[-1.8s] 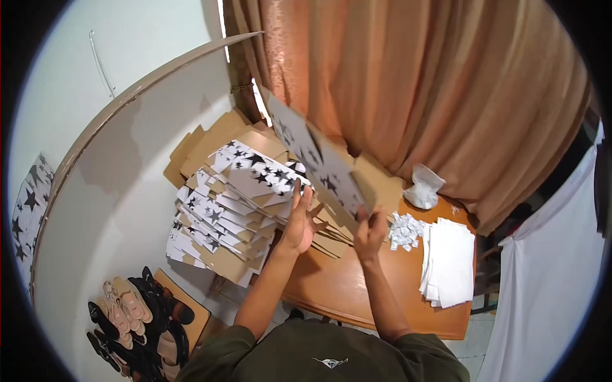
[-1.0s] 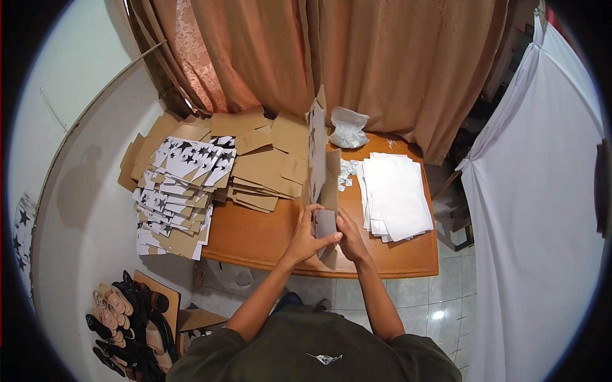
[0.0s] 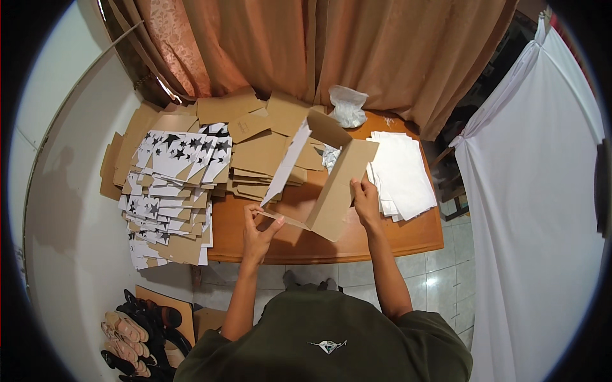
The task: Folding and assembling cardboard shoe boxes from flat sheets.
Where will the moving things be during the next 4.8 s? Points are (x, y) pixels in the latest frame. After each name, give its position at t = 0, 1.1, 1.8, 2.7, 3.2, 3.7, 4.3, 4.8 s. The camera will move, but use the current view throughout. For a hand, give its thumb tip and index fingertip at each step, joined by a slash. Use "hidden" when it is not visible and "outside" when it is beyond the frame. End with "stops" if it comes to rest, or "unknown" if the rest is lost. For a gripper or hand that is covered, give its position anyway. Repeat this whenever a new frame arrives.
star-patterned cardboard shoe box: (318, 178) (332, 196) (332, 196) (329, 205) stops
left hand: (280, 219)/(263, 213) (329, 220)/(314, 214) (332, 210)/(315, 190) (329, 210)/(314, 183) (333, 213)/(316, 187) (333, 214)/(316, 189) (325, 213)/(313, 188) (318, 191)/(311, 157)
right hand: (354, 178)/(348, 186) (349, 195)/(355, 189) (334, 198)/(342, 179) (333, 227)/(339, 190) (343, 244)/(343, 202) (335, 245)/(346, 201) (334, 228)/(342, 203) (334, 238)/(338, 207)

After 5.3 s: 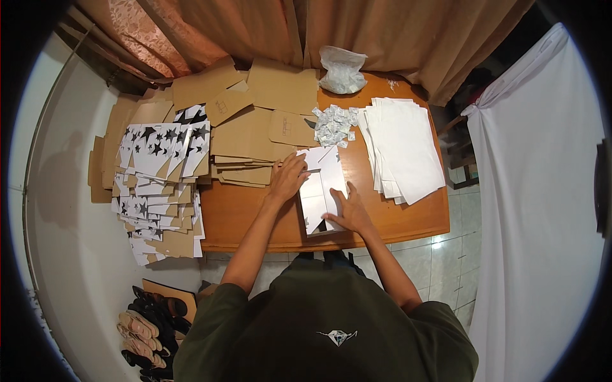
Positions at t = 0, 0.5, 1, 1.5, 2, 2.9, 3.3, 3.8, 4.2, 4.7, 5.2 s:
right hand: (326, 216)/(333, 189) (321, 176)/(333, 164) (323, 176)/(334, 165) (323, 175)/(332, 165) (334, 188)/(339, 168) (328, 203)/(341, 180) (329, 203)/(340, 179) (329, 202)/(340, 179) (328, 202)/(341, 177) (333, 204)/(336, 180) (331, 209)/(337, 178)

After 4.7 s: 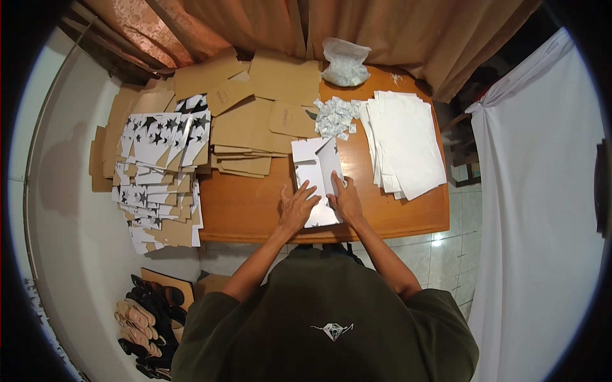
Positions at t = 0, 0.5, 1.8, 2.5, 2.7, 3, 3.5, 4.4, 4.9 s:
left hand: (315, 203)/(318, 198) (324, 200)/(317, 182) (327, 205)/(319, 184) (324, 201)/(318, 180) (326, 214)/(321, 185) (322, 213)/(318, 187) (323, 205)/(324, 196) (318, 202)/(316, 198) (315, 204)/(320, 199)
right hand: (331, 197)/(335, 172) (328, 202)/(335, 170) (324, 195)/(333, 167) stops

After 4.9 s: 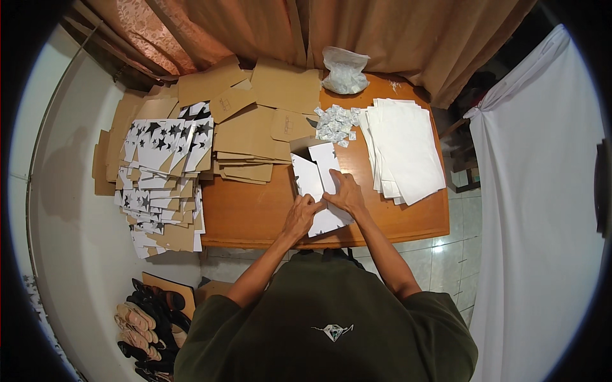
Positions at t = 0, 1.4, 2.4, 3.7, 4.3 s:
star-patterned cardboard shoe box: (319, 188) (318, 192) (319, 192) (340, 132) (325, 174)
left hand: (316, 209)/(321, 205) (301, 172)/(311, 165) (306, 172)/(313, 167) (314, 166)/(286, 127) (317, 223)/(304, 196)
right hand: (325, 195)/(333, 170) (317, 176)/(327, 163) (318, 175)/(325, 162) (368, 153)/(369, 136) (348, 214)/(350, 178)

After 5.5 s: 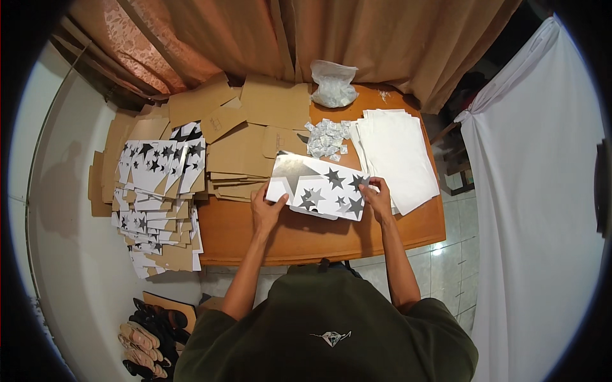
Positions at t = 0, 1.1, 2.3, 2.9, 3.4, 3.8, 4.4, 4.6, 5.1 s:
star-patterned cardboard shoe box: (318, 187) (315, 207) (316, 194) (313, 196) (307, 186) stops
left hand: (289, 195)/(272, 181) (280, 236)/(278, 209) (275, 172)/(269, 178) (268, 181)/(268, 184) (265, 198)/(263, 187) (270, 198)/(264, 188) (279, 222)/(266, 201) (279, 222)/(267, 203) (295, 203)/(275, 180)
right hand: (361, 187)/(370, 180) (347, 237)/(353, 196) (351, 171)/(354, 172) (351, 181)/(356, 178) (350, 194)/(351, 186) (346, 193)/(347, 184) (333, 219)/(352, 192) (334, 217)/(353, 192) (359, 208)/(379, 187)

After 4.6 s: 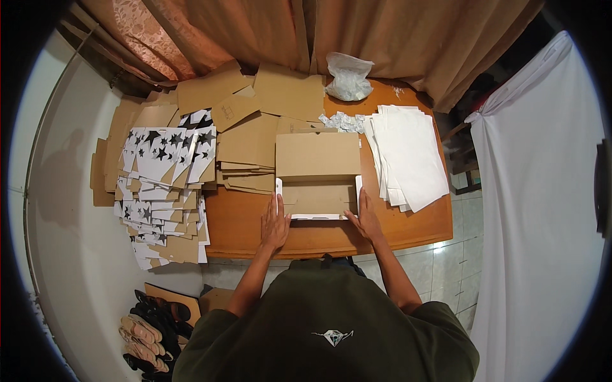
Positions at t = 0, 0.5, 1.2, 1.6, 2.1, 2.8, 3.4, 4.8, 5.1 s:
white tissue paper sheet: (412, 159) (412, 159) (408, 160) (405, 161) (423, 167) (382, 143) (316, 175) (319, 203) (319, 204)
left hand: (289, 215)/(278, 195) (309, 196)/(289, 171) (398, 197)/(400, 186) (397, 193)/(398, 189) (415, 170)/(414, 167) (324, 193)/(311, 183) (270, 185)/(270, 178) (306, 221)/(314, 189) (302, 221)/(313, 190)
right hand: (345, 211)/(366, 186) (371, 202)/(391, 182) (416, 190)/(418, 174) (413, 194)/(413, 180) (432, 176)/(441, 158) (391, 156)/(385, 146) (362, 173)/(361, 166) (334, 203)/(324, 189) (333, 202)/(326, 187)

